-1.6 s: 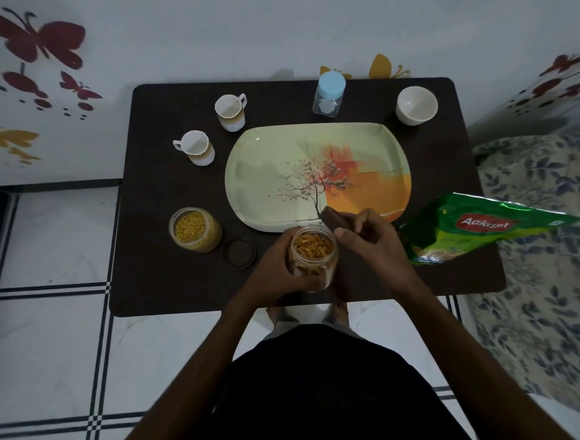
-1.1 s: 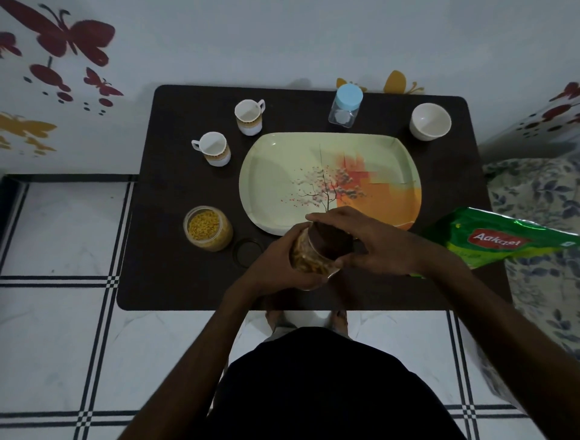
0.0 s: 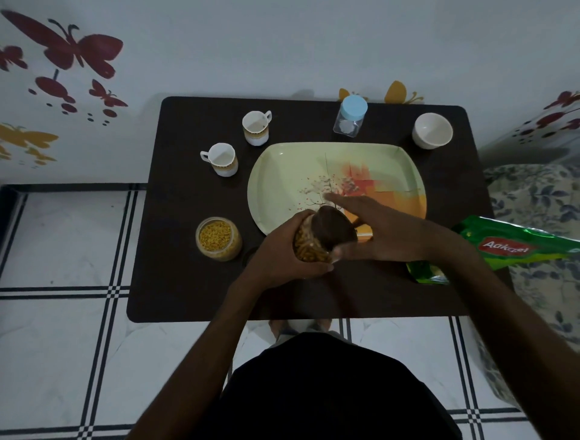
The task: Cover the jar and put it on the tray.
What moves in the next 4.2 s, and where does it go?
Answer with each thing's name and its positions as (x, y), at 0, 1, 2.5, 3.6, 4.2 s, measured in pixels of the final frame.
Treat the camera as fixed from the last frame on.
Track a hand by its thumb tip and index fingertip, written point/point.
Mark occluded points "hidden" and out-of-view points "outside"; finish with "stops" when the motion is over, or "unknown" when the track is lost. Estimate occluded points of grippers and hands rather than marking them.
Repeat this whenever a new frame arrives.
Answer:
clear jar of orange snack sticks: (314, 241) (343, 243) (282, 159) stops
brown jar lid: (333, 228) (370, 229) (282, 142) (287, 144) (287, 144)
clear jar of yellow snacks: (218, 239) (218, 239) (218, 239) (213, 244) (283, 236)
brown jar lid: (251, 258) (251, 258) (251, 258) (261, 223) (299, 211)
left hand: (333, 264)/(319, 212) (378, 266)/(354, 213) (225, 257)/(194, 218) (221, 261)/(205, 225) (288, 260)/(279, 209)
right hand: (332, 242)/(323, 205) (374, 239)/(359, 205) (273, 160)/(279, 127) (248, 240)/(258, 196) (303, 235)/(284, 181)

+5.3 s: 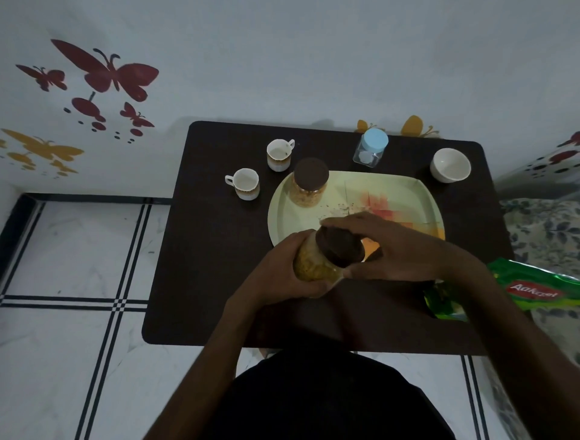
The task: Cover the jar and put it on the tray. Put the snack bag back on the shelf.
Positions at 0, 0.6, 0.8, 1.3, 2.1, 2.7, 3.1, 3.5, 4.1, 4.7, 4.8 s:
clear jar of yellow snacks: (319, 259) (329, 257) (327, 256) (330, 251) (345, 213) (345, 197) (345, 188) stops
brown jar lid: (340, 245) (351, 248) (350, 242) (350, 236) (356, 200) (349, 183) (348, 174) stops
green snack bag: (517, 290) (517, 290) (517, 290) (517, 290) (517, 290) (517, 290) (517, 290) (517, 290) (517, 290) (523, 299) (539, 301)
left hand: (330, 283)/(322, 231) (341, 282)/(331, 228) (340, 280)/(328, 227) (343, 272)/(325, 222) (327, 239)/(301, 204) (305, 217)/(277, 191) (276, 234)/(272, 203) (300, 221)/(275, 198) (317, 203)/(287, 184) (512, 280)/(508, 274) (530, 281)/(523, 278)
right hand: (344, 270)/(325, 222) (340, 222)/(369, 242) (351, 266)/(330, 221) (332, 233)/(350, 226) (345, 215)/(359, 179) (337, 207)/(370, 188) (336, 194)/(351, 194) (344, 196)/(346, 194) (353, 223)/(352, 219) outside outside

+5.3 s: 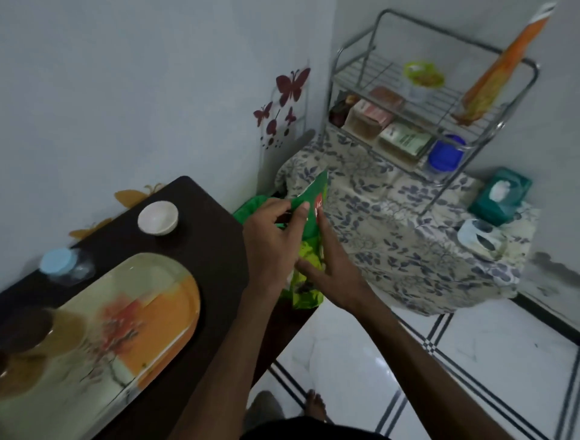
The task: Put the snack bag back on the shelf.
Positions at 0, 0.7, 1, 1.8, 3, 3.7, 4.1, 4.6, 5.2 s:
green snack bag: (310, 236) (367, 75) (380, 31) (381, 3) (375, 14) stops
Dark Fantasy chocolate box: (342, 110) (342, 110) (342, 110) (342, 110) (342, 110) (342, 110) (342, 110) (345, 111) (326, 117)
left hand: (302, 206)/(299, 221) (370, 50)/(368, 51) outside/(385, 2) outside (371, 23)/(363, 21) (330, 107)/(327, 110) (329, 108)/(327, 112) (332, 110)/(332, 111) (311, 109)/(310, 116)
right hand: (294, 253)/(321, 205) (345, 92)/(378, 57) (361, 42)/(388, 16) (359, 32)/(388, 15) (371, 38)/(388, 20) (333, 122)/(335, 121) (339, 117)/(337, 123) (341, 117)/(337, 121) (327, 116)/(324, 123)

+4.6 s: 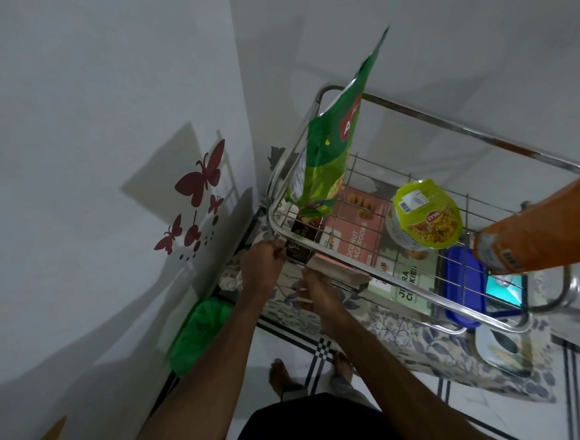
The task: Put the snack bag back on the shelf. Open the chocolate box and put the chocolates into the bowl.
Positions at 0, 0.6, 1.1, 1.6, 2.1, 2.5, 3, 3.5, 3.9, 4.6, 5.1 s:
Dark Fantasy chocolate box: (303, 239) (280, 275) (290, 348) outside outside outside outside outside hidden hidden hidden
left hand: (284, 249)/(283, 246) (255, 299)/(255, 292) (292, 363)/(266, 348) outside outside outside unknown
right hand: (304, 268)/(298, 274) (284, 287)/(279, 285) (308, 353)/(293, 346) outside outside outside outside outside outside outside outside

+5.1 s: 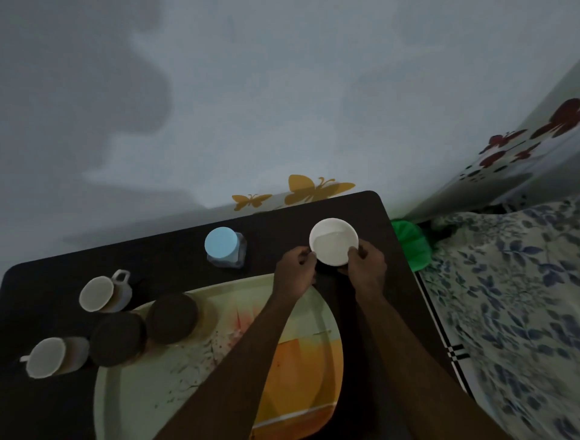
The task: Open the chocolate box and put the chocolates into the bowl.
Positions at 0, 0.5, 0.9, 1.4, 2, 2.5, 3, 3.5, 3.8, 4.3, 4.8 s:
small white bowl: (333, 241) (298, 299) (234, 372) (220, 383) stops
left hand: (311, 253)/(312, 251) (260, 398)/(259, 374) outside outside outside outside outside outside outside outside outside
right hand: (352, 250)/(352, 240) (323, 307)/(317, 289) (258, 366)/(255, 346) (231, 419)/(227, 406) outside outside outside outside outside (239, 380)/(238, 368) (236, 388)/(231, 376)

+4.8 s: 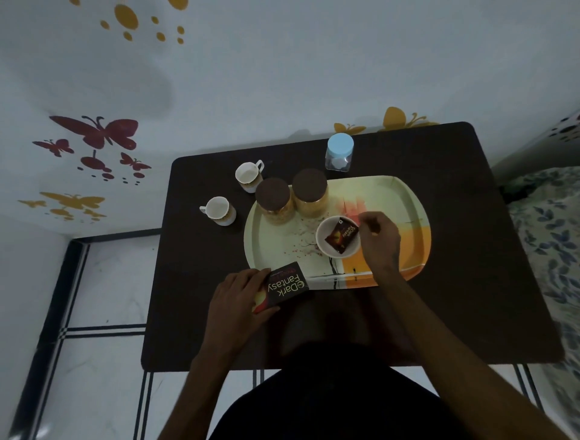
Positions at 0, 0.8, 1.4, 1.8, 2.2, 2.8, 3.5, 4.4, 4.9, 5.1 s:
Dark Fantasy chocolate box: (276, 288) (300, 255) (280, 258) (274, 260) (300, 246) (297, 244) (296, 260) (286, 252) (305, 251) (303, 251)
small dark chocolate packet: hidden (340, 251) (350, 225) (339, 231) (346, 232) stops
left hand: (277, 312)/(265, 272) (279, 278)/(292, 236) (277, 277)/(269, 241) (269, 285)/(259, 240) (295, 254)/(308, 219) (273, 268)/(286, 226) (269, 286)/(286, 243) (249, 281)/(266, 238) (277, 257)/(295, 225) (271, 267)/(287, 232)
right hand: (362, 225)/(359, 218) (330, 248)/(321, 244) (347, 231)/(345, 220) (338, 229)/(334, 225) (323, 241)/(310, 242) (327, 235)/(316, 236) (307, 256)/(312, 252) (334, 242)/(324, 247) (338, 241)/(317, 243) (330, 241)/(314, 244)

